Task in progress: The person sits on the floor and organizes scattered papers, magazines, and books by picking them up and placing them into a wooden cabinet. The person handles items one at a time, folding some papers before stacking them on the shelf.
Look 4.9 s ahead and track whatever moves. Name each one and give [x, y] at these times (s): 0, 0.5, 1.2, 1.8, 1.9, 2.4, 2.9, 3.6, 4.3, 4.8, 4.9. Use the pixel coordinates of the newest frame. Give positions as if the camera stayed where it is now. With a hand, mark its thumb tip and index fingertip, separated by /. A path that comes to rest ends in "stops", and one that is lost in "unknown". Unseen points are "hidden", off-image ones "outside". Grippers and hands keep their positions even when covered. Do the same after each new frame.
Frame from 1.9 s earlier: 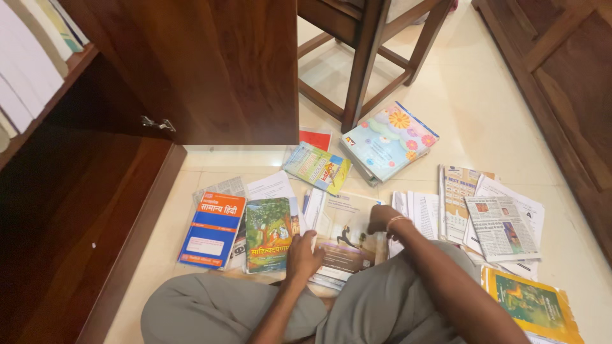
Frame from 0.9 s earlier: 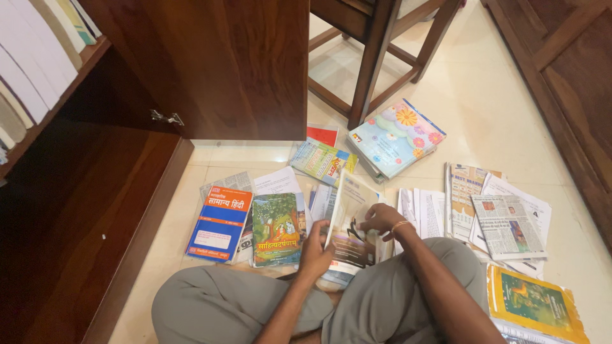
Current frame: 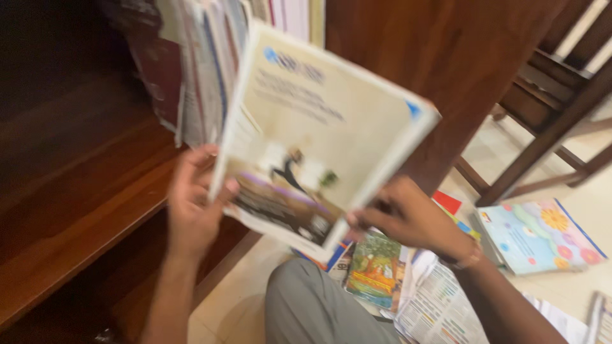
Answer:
SBI yoga-ad magazine: [308, 139] [145, 87] [187, 94] [192, 96] [189, 96] [189, 117] [301, 190] [421, 261] [435, 261] [436, 247] [434, 246]
light blue floral notebook: [537, 235] [537, 235] [537, 235] [537, 235] [537, 235] [537, 235] [537, 235] [537, 235] [542, 233] [500, 214] [488, 210]
left hand: [235, 183]/[218, 152] [171, 121]/[146, 94] [208, 137]/[160, 91] [199, 127]/[150, 91] [193, 128]/[146, 94] [163, 144]/[137, 120] [271, 217]/[270, 208] [398, 258]/[389, 231] [417, 259]/[406, 225] [421, 250]/[426, 223] [419, 251]/[426, 230]
right hand: [357, 218]/[350, 212] [208, 115]/[205, 117] [214, 139]/[225, 142] [225, 119]/[228, 130] [226, 109]/[231, 120] [231, 100]/[236, 102] [360, 174]/[359, 176] [470, 252]/[466, 256] [540, 263]/[536, 249] [521, 234]/[527, 228] [504, 231]/[513, 223]

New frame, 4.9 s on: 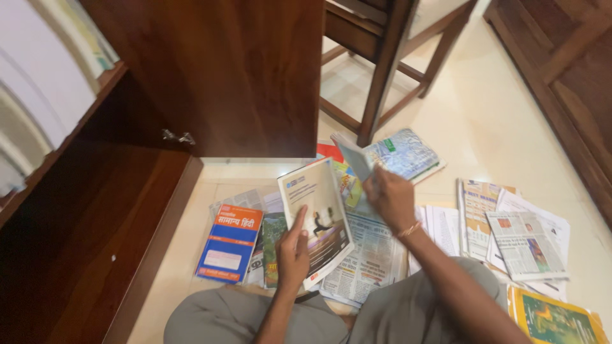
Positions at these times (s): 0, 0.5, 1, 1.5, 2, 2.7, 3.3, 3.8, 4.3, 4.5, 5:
SBI yoga-ad magazine: [316, 220] [224, 211] [30, 205] outside hidden hidden hidden hidden hidden hidden hidden
light blue floral notebook: [354, 160] [269, 232] outside outside outside outside stops
blue Mathematics textbook: [402, 156] [402, 156] [402, 156] [402, 156] [402, 156] [402, 156] [402, 156] [402, 156] [402, 156] [399, 151] [397, 168]
left hand: [304, 231]/[304, 207] [276, 256]/[258, 227] outside outside outside outside [359, 256]/[351, 225] [462, 227]/[448, 199] [405, 191]/[393, 172] [397, 184]/[383, 167] [387, 177]/[377, 173]
right hand: [368, 178]/[373, 167] [260, 244]/[260, 219] [150, 294]/[146, 268] outside outside [42, 217]/[78, 226] [440, 247]/[420, 254] [544, 213]/[521, 220] [449, 163]/[454, 153] [428, 152]/[433, 139] [422, 181]/[429, 175]

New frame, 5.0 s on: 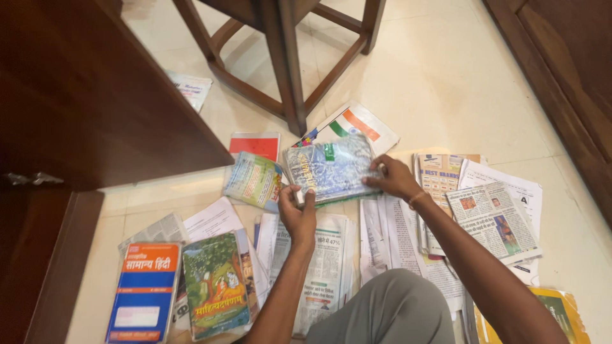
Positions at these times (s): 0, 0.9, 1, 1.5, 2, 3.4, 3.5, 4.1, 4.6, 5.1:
blue Mathematics textbook: [332, 169] outside outside hidden outside outside stops
orange Chemistry textbook with flag on back: [356, 129] [356, 129] [356, 129] [356, 129] [356, 129] [356, 129] [356, 129] [356, 129] [346, 151] [340, 139]
left hand: [312, 191]/[300, 188] outside unknown
right hand: [364, 181]/[374, 169] outside outside unknown

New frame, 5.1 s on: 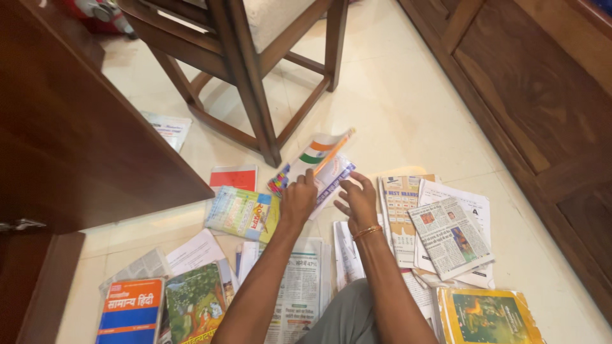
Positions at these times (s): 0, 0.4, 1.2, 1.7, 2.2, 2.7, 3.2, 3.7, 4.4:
orange Chemistry textbook with flag on back: [311, 161] [291, 166] outside hidden hidden hidden outside hidden hidden
left hand: [309, 185]/[307, 171] [241, 222]/[234, 201] outside unknown
right hand: [343, 184]/[350, 175] [298, 208]/[330, 162] outside unknown

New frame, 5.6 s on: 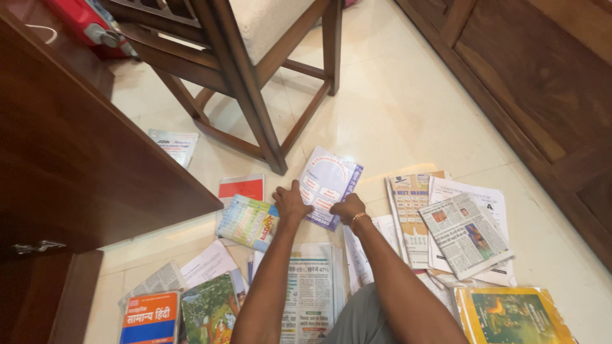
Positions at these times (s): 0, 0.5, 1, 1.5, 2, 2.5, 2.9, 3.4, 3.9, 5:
white and purple book: [329, 186] [314, 186] [213, 252] outside hidden hidden hidden hidden hidden hidden
left hand: [311, 209]/[295, 183] [303, 201]/[292, 175] [193, 312]/[172, 274] outside unknown
right hand: [330, 209]/[338, 206] [320, 212]/[334, 200] [260, 270]/[251, 242] outside unknown

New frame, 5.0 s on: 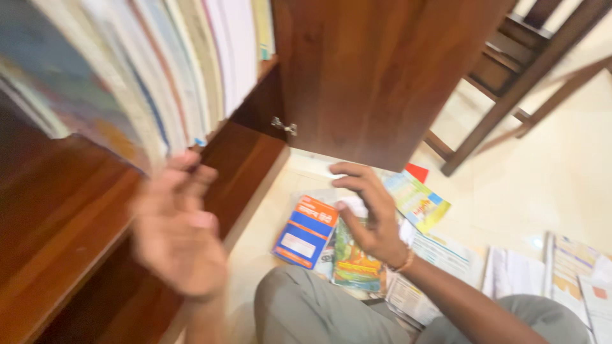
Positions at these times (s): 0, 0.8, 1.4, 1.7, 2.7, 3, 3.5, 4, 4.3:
folded newspaper with teal stripe: [435, 268] [441, 277] [442, 274] [445, 278] [442, 256] [420, 239] [251, 125] [66, 71] [53, 79]
left hand: [193, 217]/[191, 199] [421, 284]/[420, 260] [435, 298]/[435, 262] [437, 283]/[423, 253] [417, 260]/[419, 238] [384, 248]/[382, 221] [161, 217]/[108, 189] [101, 132]/[52, 110] [116, 136]/[65, 109]
right hand: [341, 203]/[335, 185] [440, 287]/[452, 267] [437, 293]/[457, 268] [442, 293]/[460, 270] [452, 265]/[470, 243] [434, 266]/[428, 260] [288, 210]/[290, 205] [127, 122]/[132, 97] [130, 143]/[124, 103]

